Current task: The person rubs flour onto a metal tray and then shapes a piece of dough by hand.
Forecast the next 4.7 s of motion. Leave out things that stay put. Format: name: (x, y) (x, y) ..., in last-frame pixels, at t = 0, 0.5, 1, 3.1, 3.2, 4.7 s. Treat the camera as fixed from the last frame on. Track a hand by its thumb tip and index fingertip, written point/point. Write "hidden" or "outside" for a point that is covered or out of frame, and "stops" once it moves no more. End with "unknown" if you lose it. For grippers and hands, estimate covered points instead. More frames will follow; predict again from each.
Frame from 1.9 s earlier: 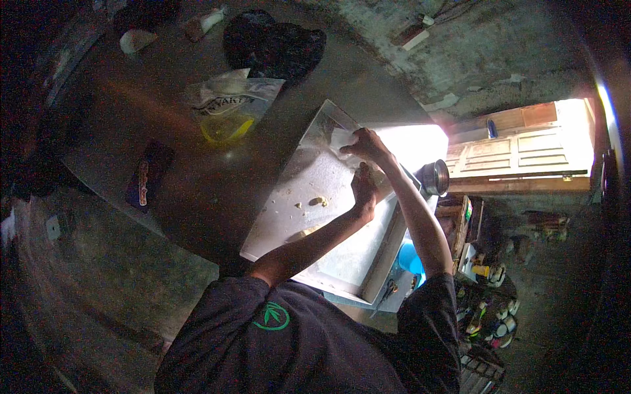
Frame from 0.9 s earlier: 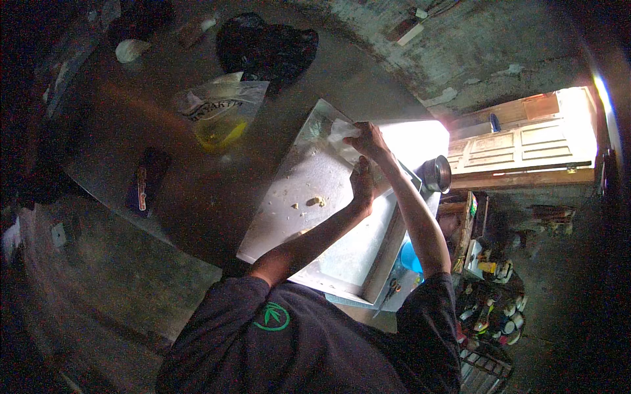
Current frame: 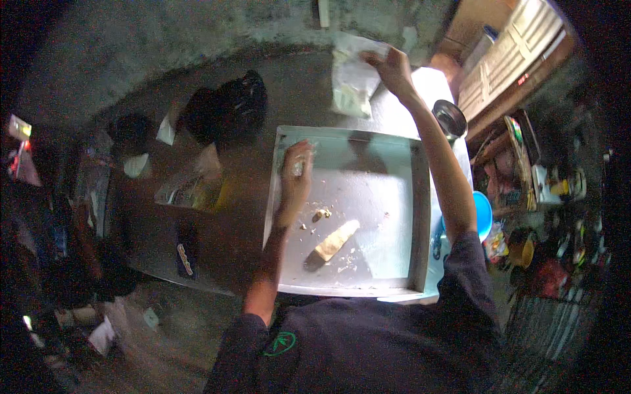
small clear plastic bag of flour: (355, 79) (349, 127) stops
left hand: (311, 155)/(309, 146) (305, 220)/(311, 206) (313, 221)/(318, 210) (322, 206)/(327, 196) (314, 206)/(317, 196) (325, 248)/(328, 228)
right hand: (363, 56)/(366, 51) (355, 138)/(354, 124) (402, 181)/(408, 171) (383, 181)/(386, 168) (374, 183)/(381, 169) (361, 204)/(362, 178)

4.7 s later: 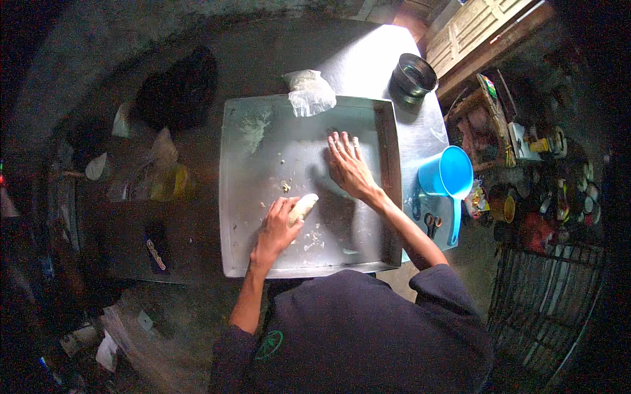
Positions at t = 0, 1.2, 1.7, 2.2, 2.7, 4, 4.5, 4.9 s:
long log of dough: (301, 209) (273, 215) stops
left hand: (298, 221)/(297, 199) (279, 227)/(270, 204) (281, 224)/(274, 203) (283, 221)/(276, 202) (282, 221)/(276, 202) (276, 215)/(277, 203) stops
right hand: (330, 170)/(327, 142) (296, 197)/(311, 165) (322, 193)/(345, 165) (312, 197)/(332, 165) (327, 200)/(353, 171) (311, 169)/(334, 143) (292, 190)/(307, 159) (285, 192)/(299, 159)

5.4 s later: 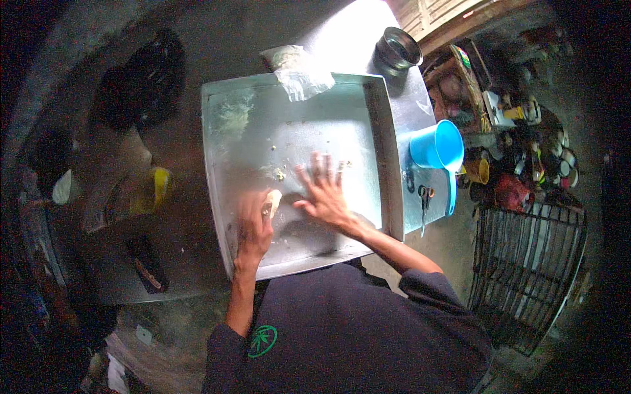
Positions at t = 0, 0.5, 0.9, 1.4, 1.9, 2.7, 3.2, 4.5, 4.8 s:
long log of dough: (271, 204) (274, 203) (275, 204) (273, 204) (275, 209) (278, 236) stops
left hand: (269, 203)/(269, 190) (273, 202)/(272, 189) (272, 203)/(272, 189) (271, 203)/(273, 190) (268, 200)/(270, 188) (256, 252)/(252, 248) (263, 249)/(261, 244) stops
right hand: (294, 192)/(305, 153) (300, 169)/(319, 131) (290, 166)/(314, 126) (279, 184)/(291, 143) (293, 211)/(296, 168) (299, 210)/(302, 168) (295, 142)/(312, 114) (287, 175)/(299, 138) (301, 155)/(314, 123)

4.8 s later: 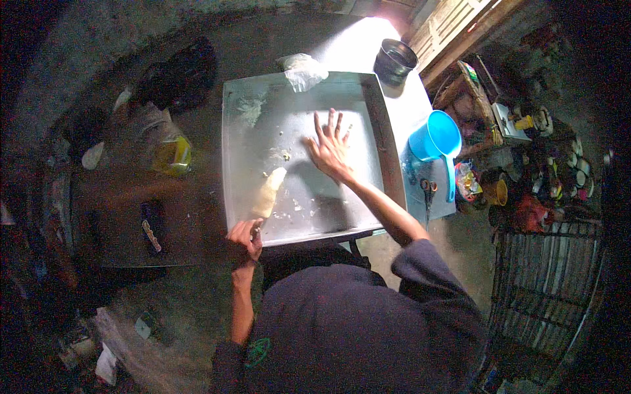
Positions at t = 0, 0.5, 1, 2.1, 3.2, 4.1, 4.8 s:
right hand: (304, 145)/(316, 119) (288, 164)/(297, 131) unknown

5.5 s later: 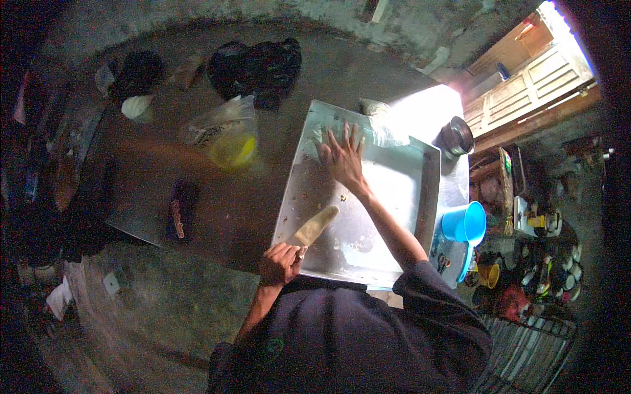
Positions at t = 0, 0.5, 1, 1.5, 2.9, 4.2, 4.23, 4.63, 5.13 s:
small piece of dough: hidden hidden hidden hidden hidden (395, 259) (395, 260) (432, 268) (431, 273)
left hand: (304, 251)/(297, 251) (304, 249)/(297, 251) (305, 249)/(298, 251) (303, 250)/(297, 249) (303, 248)/(298, 250) (389, 261)/(399, 252) (389, 262)/(399, 253) (392, 268)/(397, 260) (387, 273)/(397, 266)
right hand: (324, 149)/(328, 129) (326, 150)/(333, 131) (317, 159)/(324, 139) (336, 149)/(337, 128) (323, 156)/(324, 140) (401, 257)/(398, 245) (402, 258)/(399, 245) (437, 269)/(438, 260) (435, 275)/(435, 267)

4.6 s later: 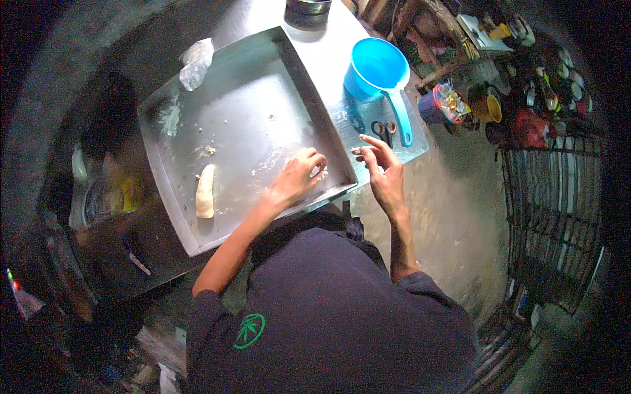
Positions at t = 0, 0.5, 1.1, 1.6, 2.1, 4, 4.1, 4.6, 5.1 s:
small piece of dough: (357, 153) (362, 159) (369, 160) (363, 158) (360, 150) (201, 121) (198, 118) (197, 119) (201, 124)
left hand: (323, 176)/(323, 163) (322, 184)/(328, 171) (332, 184)/(336, 175) (331, 185)/(337, 175) (334, 183)/(338, 175) (212, 185)/(208, 172) (210, 182)/(206, 170) (188, 146)/(185, 136) (192, 127)/(196, 123)
right hand: (364, 150)/(362, 137) (371, 158)/(366, 147) (376, 159)/(372, 150) (371, 156)/(367, 147) (368, 148)/(362, 139) (207, 115)/(203, 116) (204, 115)/(199, 113) (200, 121)/(199, 110) (201, 128)/(198, 114)

